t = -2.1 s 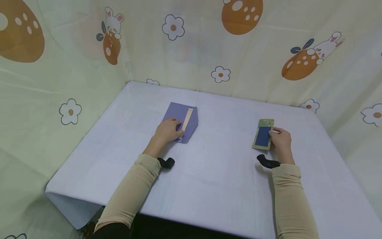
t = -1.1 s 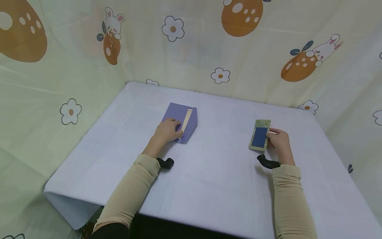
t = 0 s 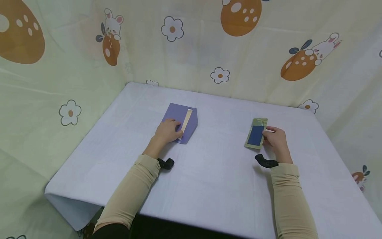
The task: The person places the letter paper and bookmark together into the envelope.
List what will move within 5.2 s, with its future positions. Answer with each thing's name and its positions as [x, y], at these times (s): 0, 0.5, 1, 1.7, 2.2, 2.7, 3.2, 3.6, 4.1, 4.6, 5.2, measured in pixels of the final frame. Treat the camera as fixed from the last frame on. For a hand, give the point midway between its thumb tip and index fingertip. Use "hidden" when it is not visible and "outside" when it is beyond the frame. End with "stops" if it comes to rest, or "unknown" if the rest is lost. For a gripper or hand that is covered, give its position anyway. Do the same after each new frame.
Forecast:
green and blue bookmark: [256, 133] [255, 132] [254, 131] [252, 129] [249, 127] [247, 126] [244, 126] [242, 125] [238, 124] [234, 123] [228, 123]
right hand: [268, 129] [268, 128] [266, 126] [265, 124] [262, 123] [259, 123] [257, 122] [255, 121] [251, 119] [247, 118] [241, 117]

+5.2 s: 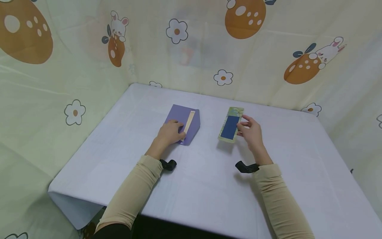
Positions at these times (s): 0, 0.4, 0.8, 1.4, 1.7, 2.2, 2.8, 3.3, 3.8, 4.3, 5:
green and blue bookmark: [231, 125] [225, 123] [219, 123] [211, 125] [206, 126] [201, 126] [211, 115] [201, 123] [195, 125] [191, 124] [190, 125]
right hand: [244, 119] [240, 118] [233, 119] [225, 120] [220, 121] [212, 121] [225, 112] [216, 118] [208, 120] [204, 124] [202, 122]

